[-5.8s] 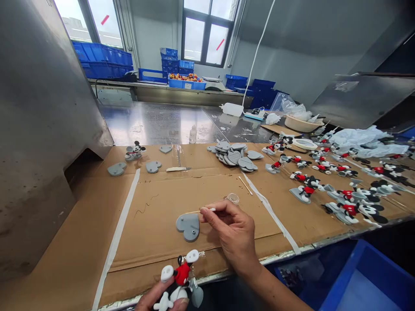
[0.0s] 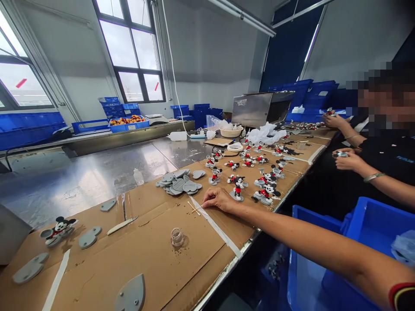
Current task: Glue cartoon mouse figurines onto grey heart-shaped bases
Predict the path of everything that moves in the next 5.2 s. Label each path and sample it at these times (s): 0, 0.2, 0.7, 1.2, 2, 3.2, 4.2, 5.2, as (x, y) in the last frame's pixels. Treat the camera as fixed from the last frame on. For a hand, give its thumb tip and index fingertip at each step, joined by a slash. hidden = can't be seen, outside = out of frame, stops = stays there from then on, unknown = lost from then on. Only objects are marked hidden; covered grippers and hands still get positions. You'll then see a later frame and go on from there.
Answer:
cartoon mouse figurine: hidden hidden hidden outside outside (122, 293) (131, 293) (130, 294)
grey heart-shaped base: (131, 295) (131, 295) (131, 295) (131, 295) (131, 295) (131, 295) (137, 303) (137, 304)
right hand: (202, 207)/(205, 203) (203, 206)/(205, 202) outside outside outside (120, 301)/(125, 273) (123, 307)/(131, 277) (127, 305)/(130, 282)

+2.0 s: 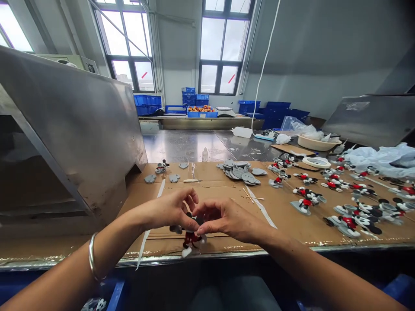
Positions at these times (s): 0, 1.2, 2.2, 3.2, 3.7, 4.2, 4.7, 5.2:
cartoon mouse figurine: (191, 235) (206, 207) (205, 212) (204, 213) (203, 214) stops
left hand: (203, 232)/(198, 208) (194, 220)/(192, 209) (198, 212)/(201, 210) (198, 213)/(202, 213) (198, 215)/(202, 215) (196, 215)/(200, 216) (197, 216)/(199, 219) (198, 217)/(199, 220)
right hand: (195, 234)/(192, 221) (207, 209)/(207, 199) (204, 214)/(207, 205) (204, 216)/(205, 207) (203, 217)/(204, 208) (202, 219)/(204, 211) (201, 219)/(201, 211) (206, 228)/(212, 210)

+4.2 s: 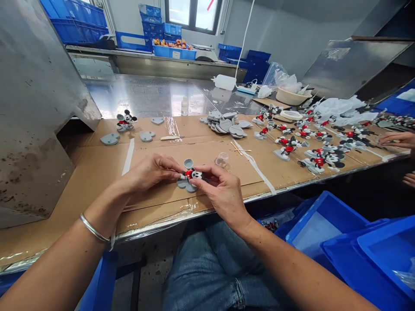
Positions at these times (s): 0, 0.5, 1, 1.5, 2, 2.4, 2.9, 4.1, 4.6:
left hand: (183, 175)/(188, 176) (183, 177)/(186, 180) (185, 178)/(186, 181) (185, 178)/(183, 181) (184, 175)/(187, 182) (184, 175)/(186, 183) (183, 177)/(185, 182) (186, 177)/(181, 183) (187, 178)/(178, 185)
right hand: (191, 179)/(192, 169) (190, 180)/(189, 170) (197, 188)/(203, 166) (199, 183)/(197, 188) (199, 187)/(199, 190) (197, 186)/(198, 191) (199, 185)/(193, 186) (198, 185)/(201, 189) (202, 183)/(194, 184)

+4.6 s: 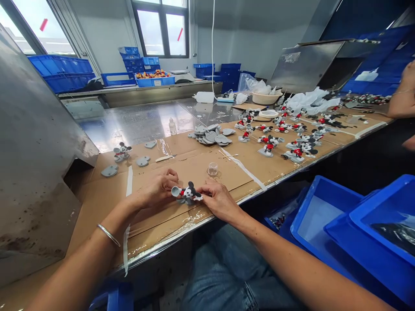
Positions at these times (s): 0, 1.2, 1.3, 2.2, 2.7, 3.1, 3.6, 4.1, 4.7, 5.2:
left hand: (184, 193)/(177, 201) (183, 194)/(176, 201) (183, 194)/(178, 200) (182, 195)/(178, 198) (182, 194)/(180, 194) (182, 195)/(186, 191) (182, 194)/(186, 194) (183, 194)/(188, 191) (183, 193)/(185, 197) (185, 193)/(180, 199)
right hand: (198, 194)/(191, 197) (193, 194)/(195, 200) (193, 194)/(197, 201) (191, 196)/(196, 203) (184, 191)/(187, 187) (186, 187)/(189, 185) (189, 184)/(191, 184) (192, 181)/(193, 180) (193, 196)/(197, 201) (194, 196)/(201, 202)

